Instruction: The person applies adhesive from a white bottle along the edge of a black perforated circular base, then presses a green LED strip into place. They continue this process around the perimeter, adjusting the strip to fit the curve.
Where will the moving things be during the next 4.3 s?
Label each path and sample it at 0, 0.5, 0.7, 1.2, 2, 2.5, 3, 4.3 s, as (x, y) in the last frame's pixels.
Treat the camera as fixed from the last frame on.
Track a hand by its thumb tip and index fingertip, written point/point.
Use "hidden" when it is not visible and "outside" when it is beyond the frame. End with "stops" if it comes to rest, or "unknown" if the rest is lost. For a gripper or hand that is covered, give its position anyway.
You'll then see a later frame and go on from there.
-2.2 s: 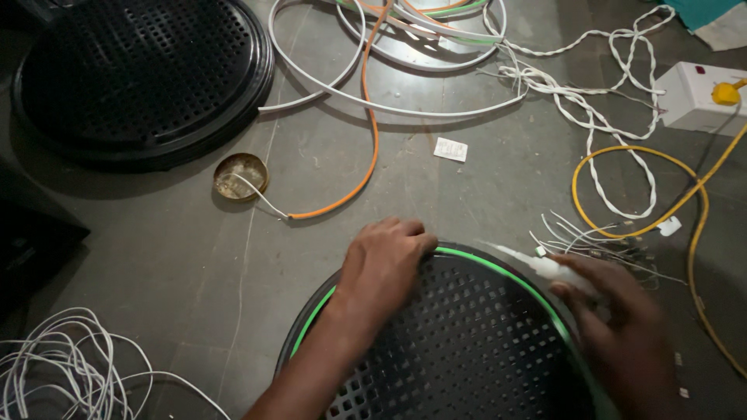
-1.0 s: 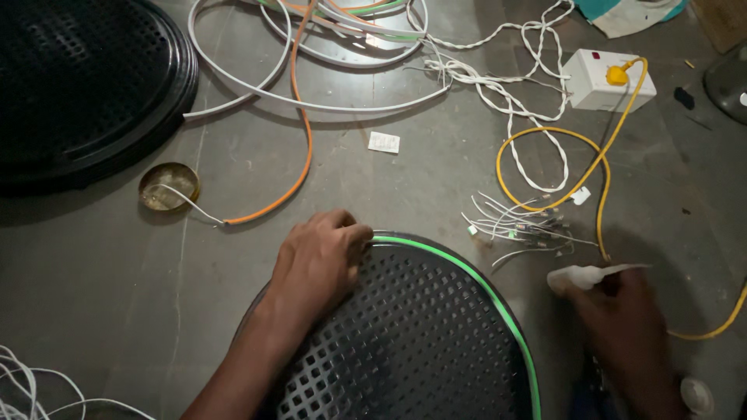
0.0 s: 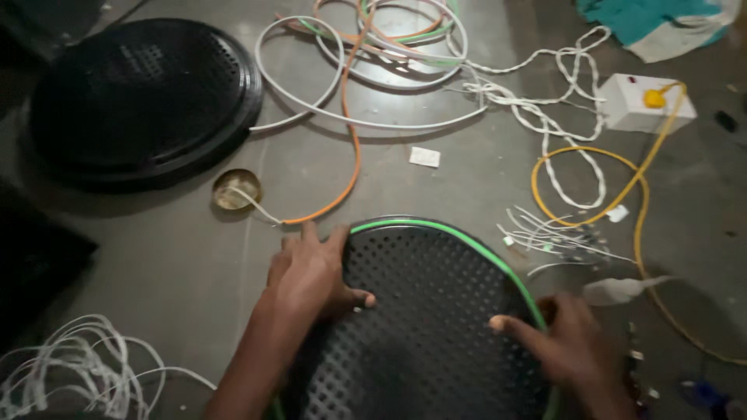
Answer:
white glue bottle with long nozzle: (616, 291) (616, 291) (616, 291) (616, 291) (616, 291) (616, 291) (618, 294) (490, 245)
black perforated round base: (418, 331) (432, 334) (434, 332) (435, 332) (437, 333) (434, 334) (432, 336) (428, 328)
green LED strip: (426, 224) (430, 239) (430, 240) (432, 239) (440, 241) (437, 239) (438, 239) (426, 239)
left hand: (369, 303)/(342, 227) (334, 250)/(338, 255) (341, 248)/(344, 253) (357, 246)/(363, 248) (366, 247)/(377, 246) (364, 257)/(372, 257) (386, 265)/(398, 249) (393, 270)/(405, 244)
right hand: (497, 324)/(542, 319) (513, 328)/(554, 307) (514, 331)/(555, 308) (511, 331)/(548, 304) (544, 312)/(522, 278) (548, 319)/(553, 290) (615, 312)/(629, 304) (511, 265)/(496, 233)

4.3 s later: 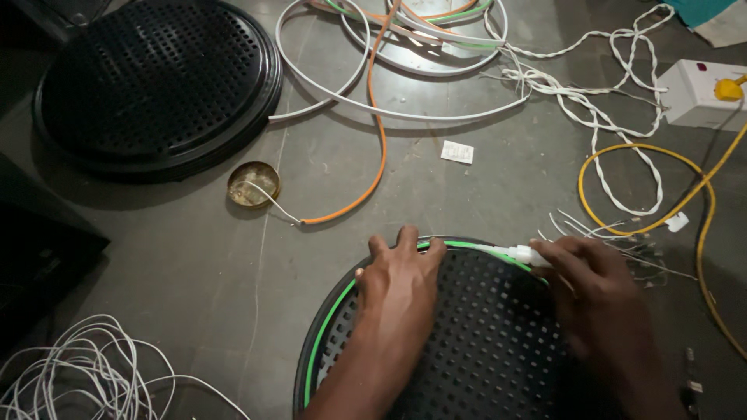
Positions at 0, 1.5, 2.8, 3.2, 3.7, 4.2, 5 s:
white glue bottle with long nozzle: (532, 257) (687, 314) (673, 314) stops
left hand: (420, 278)/(434, 249) (411, 266)/(431, 246) (407, 269)/(428, 243) (404, 273)/(428, 243) (377, 269)/(397, 245) (350, 276)/(346, 262) (361, 312)/(313, 318)
right hand: (552, 278)/(537, 242) (683, 331)/(704, 324) (575, 333)/(593, 320) (572, 334)/(587, 322) (570, 346)/(599, 345) (551, 382)/(597, 359) (538, 342)/(573, 305)

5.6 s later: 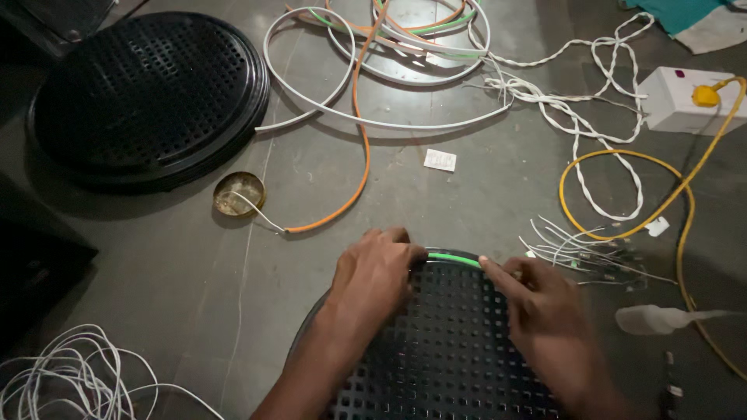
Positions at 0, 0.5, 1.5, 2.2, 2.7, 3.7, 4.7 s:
white glue bottle with long nozzle: (655, 318) (655, 318) (653, 318) (541, 275) (523, 275) (619, 289) (670, 319)
left hand: (401, 280)/(420, 257) (405, 274)/(423, 258) (405, 290)/(424, 256) (412, 283)/(430, 251) (420, 279)/(431, 254) (413, 280)/(428, 258) (425, 302)/(430, 254)
right hand: (509, 290)/(479, 257) (512, 295)/(479, 261) (637, 329)/(669, 326) (543, 291)/(542, 261) (530, 298)/(528, 259) (609, 304)/(622, 287) (623, 351)/(666, 389)

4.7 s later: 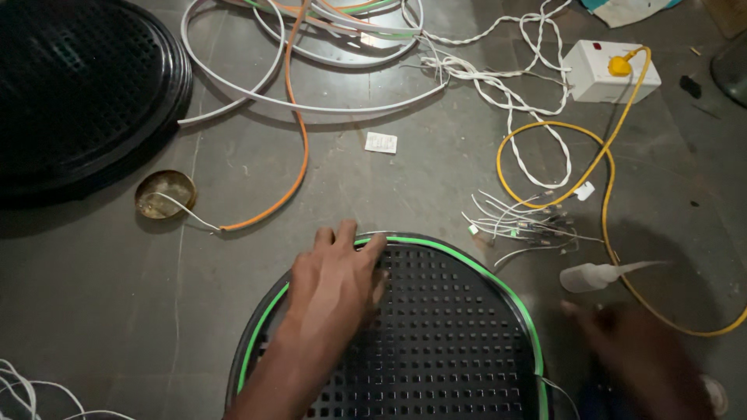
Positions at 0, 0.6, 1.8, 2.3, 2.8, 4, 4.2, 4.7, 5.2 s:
black perforated round base: (391, 339) (385, 339) (405, 332) (402, 340) (409, 338) (409, 332) (404, 333) (401, 339) (410, 337)
green LED strip: (404, 239) (393, 232) (403, 234) (412, 236) (412, 233) (396, 233) (397, 233) (387, 245) (403, 244)
left hand: (376, 287)/(378, 239) (379, 303)/(357, 227) (336, 246)/(339, 239) (338, 248)/(337, 240) (367, 305)/(342, 239) (298, 269)/(299, 261) (316, 274)/(296, 262) (326, 256)/(317, 247) (335, 255)/(349, 241)
right hand: (564, 310)/(602, 338) (459, 324)/(510, 299) (503, 284)/(486, 250) (518, 296)/(511, 284) (525, 361)/(557, 343) (503, 346)/(547, 312) (501, 342)/(548, 312) (414, 328)/(440, 279) (491, 285)/(474, 247)

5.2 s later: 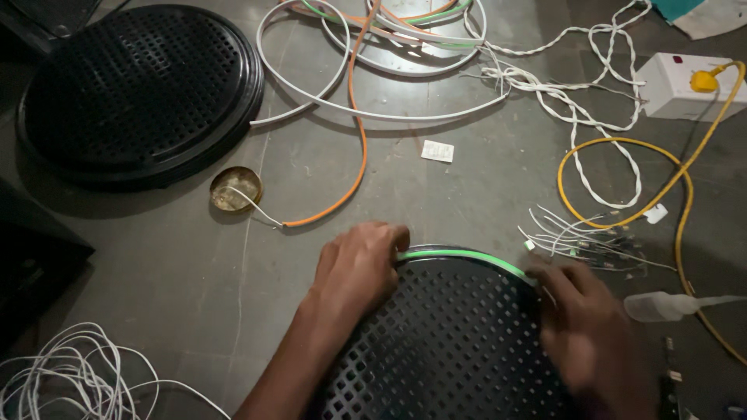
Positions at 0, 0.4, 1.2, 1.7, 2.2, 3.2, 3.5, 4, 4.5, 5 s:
white glue bottle with long nozzle: (663, 307) (663, 307) (662, 300) (531, 267) (499, 264) (559, 267) (690, 288) (665, 306) stops
left hand: (387, 258)/(401, 246) (387, 263)/(400, 250) (382, 261)/(397, 248) (382, 265)/(396, 252) (386, 262)/(398, 253) (384, 264)/(400, 250) (386, 256)/(399, 254) (378, 269)/(401, 249) (379, 269)/(401, 252) (374, 282)/(396, 253)
right hand: (546, 304)/(529, 262) (540, 301)/(522, 270) (650, 309)/(660, 310) (531, 292)/(534, 259) (517, 288)/(505, 249) (560, 288)/(567, 255) (664, 288)/(678, 286) (644, 308)/(673, 309) (562, 398)/(605, 403) (537, 384)/(598, 356)

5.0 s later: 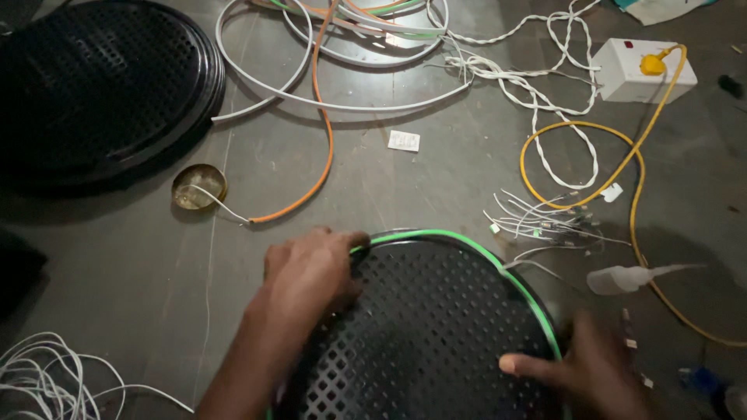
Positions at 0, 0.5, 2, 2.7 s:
left hand: (345, 273)/(366, 244) (316, 309)/(335, 269) (335, 249)/(343, 250) (338, 247)/(343, 250)
right hand: (510, 363)/(567, 332) (502, 346)/(550, 304) (512, 279)/(530, 291) (463, 247)/(461, 240)

